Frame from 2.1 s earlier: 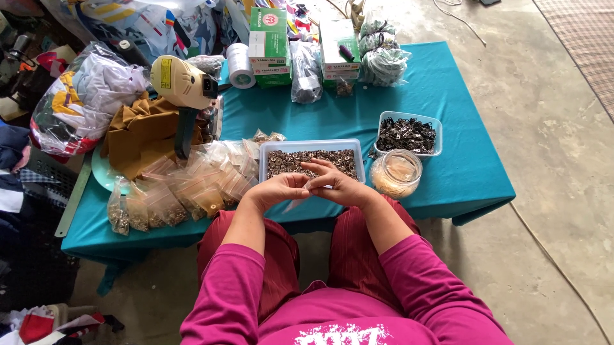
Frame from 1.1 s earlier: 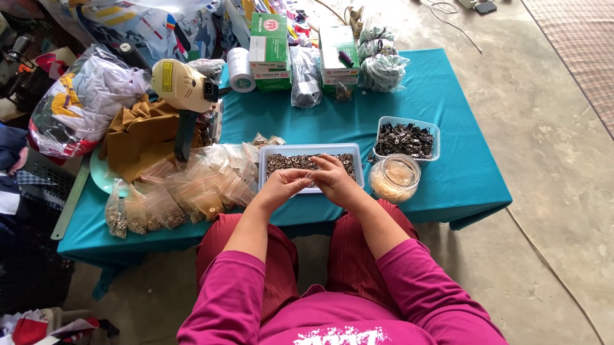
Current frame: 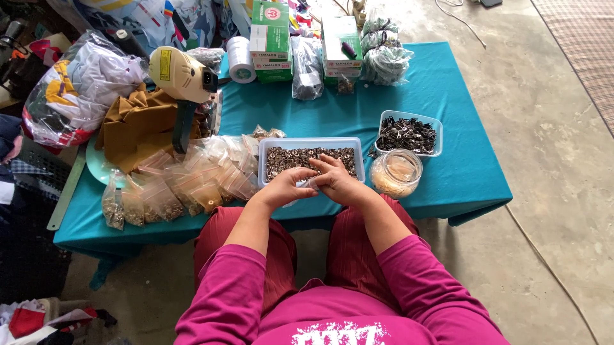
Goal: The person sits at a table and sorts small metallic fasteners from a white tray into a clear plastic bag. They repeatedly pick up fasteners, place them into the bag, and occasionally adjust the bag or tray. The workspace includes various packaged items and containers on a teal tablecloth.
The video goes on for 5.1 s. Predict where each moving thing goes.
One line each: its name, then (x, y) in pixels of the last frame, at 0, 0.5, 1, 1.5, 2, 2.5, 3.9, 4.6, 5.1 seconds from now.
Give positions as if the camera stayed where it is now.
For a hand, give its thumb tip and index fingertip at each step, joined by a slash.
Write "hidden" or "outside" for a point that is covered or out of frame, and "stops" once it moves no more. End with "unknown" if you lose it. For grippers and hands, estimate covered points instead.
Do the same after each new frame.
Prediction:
small clear zip bag: (302, 185) (304, 191) (306, 198) (307, 183) (308, 180) (308, 179) (310, 169) (308, 176) (292, 200)
left hand: (316, 195)/(320, 176) (318, 189)/(323, 177) (316, 189)/(322, 182) (316, 190)/(319, 171) (313, 188)/(316, 167) (315, 188)/(319, 164) (311, 173)/(316, 180) (308, 176)/(314, 176) (315, 194)/(311, 198)
right hand: (317, 186)/(314, 190) (312, 186)/(312, 186) (314, 189)/(311, 191) (316, 183)/(315, 181) (316, 180)/(315, 180) (312, 185)/(303, 174) (315, 169)/(316, 166) (318, 179)/(313, 173) (320, 165)/(293, 187)

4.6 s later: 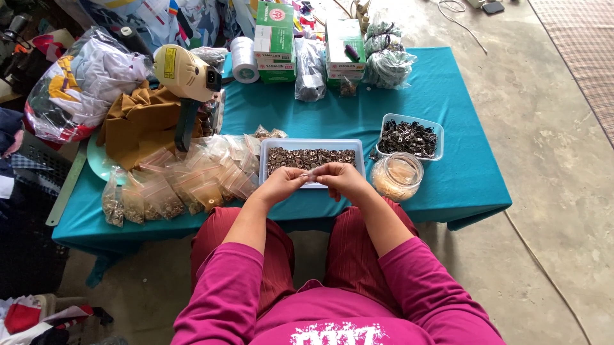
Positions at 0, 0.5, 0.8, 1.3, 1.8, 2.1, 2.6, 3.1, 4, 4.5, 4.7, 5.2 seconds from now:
small clear zip bag: (309, 176) (293, 200) (293, 203) (276, 154) (274, 149) (281, 153) (288, 158) (295, 160) (302, 163) stops
left hand: (310, 177)/(315, 177) (316, 195)/(312, 199) (311, 198)/(307, 194) (280, 144)/(276, 134) (285, 145)/(273, 131) (298, 159)/(287, 141) (299, 162)/(289, 144) (304, 169)/(297, 150) (309, 170)/(304, 154) stops
right hand: (319, 180)/(314, 174) (322, 166)/(295, 187) (319, 171)/(305, 198) (290, 166)/(283, 161) (302, 175)/(302, 174) (308, 181)/(314, 161) (320, 173)/(316, 170) (320, 160)/(322, 150) (314, 155)/(314, 146) (315, 158)/(312, 147) (314, 159)/(313, 148) (313, 161)/(308, 149)

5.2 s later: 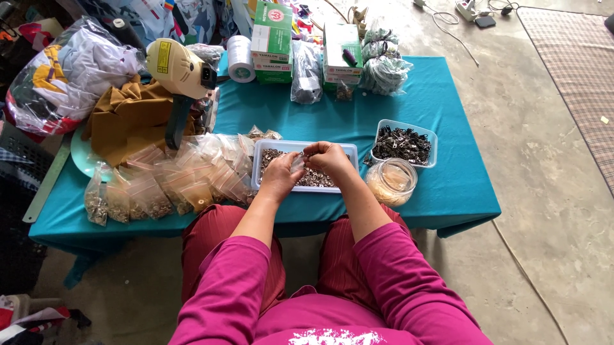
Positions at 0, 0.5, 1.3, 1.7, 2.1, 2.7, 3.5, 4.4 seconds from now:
right hand: (309, 162)/(304, 151) (307, 166)/(300, 152) (307, 165)/(299, 155) (306, 164)/(298, 156) (308, 166)/(298, 155) (309, 163)/(297, 156) (311, 157)/(300, 152) (312, 174)/(302, 169)

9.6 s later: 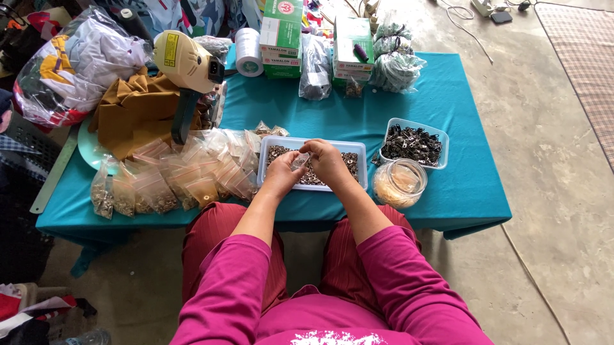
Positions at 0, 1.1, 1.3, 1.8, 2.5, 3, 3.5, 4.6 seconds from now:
small clear zip bag: (300, 161) (302, 150) (291, 126) (265, 126) (275, 126) stops
left hand: (304, 168)/(303, 156) (308, 165)/(298, 141) (274, 141)/(252, 126) (246, 132)/(226, 121) (271, 155)/(269, 141) (301, 202)/(305, 187) (303, 205)/(306, 191) (313, 178)/(317, 167)
right hand: (313, 155)/(301, 152) (311, 139)/(308, 136) (298, 117)/(297, 116) (274, 127)/(270, 127) (404, 154)/(403, 149) (406, 168)/(407, 165) (404, 179)/(400, 176) (343, 165)/(339, 164)

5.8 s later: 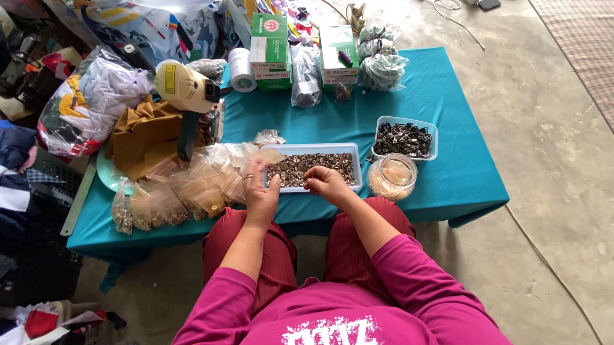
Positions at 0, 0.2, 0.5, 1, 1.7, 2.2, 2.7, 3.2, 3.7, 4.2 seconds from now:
small translucent yellowish zip bag: (270, 156) (277, 159) (277, 159) (277, 163) (289, 162) (288, 182) (289, 186) (295, 190) (296, 196) (293, 197)
left hand: (276, 177)/(270, 163) (267, 177)/(263, 165) (270, 177)/(266, 164) (276, 177)/(266, 162) (290, 179)/(293, 182) (282, 176)/(289, 172) (292, 182)/(290, 184) (295, 186)/(295, 189) (295, 191)/(298, 191) (299, 186)/(304, 190)
right hand: (307, 181)/(302, 178) (308, 183)/(304, 180) (290, 156)/(290, 150) (289, 163)/(291, 164) (302, 179)/(301, 179) (304, 193)/(304, 193) (307, 174)/(301, 164) (300, 185)/(303, 183) (300, 192)/(298, 187) (302, 192)/(297, 188)

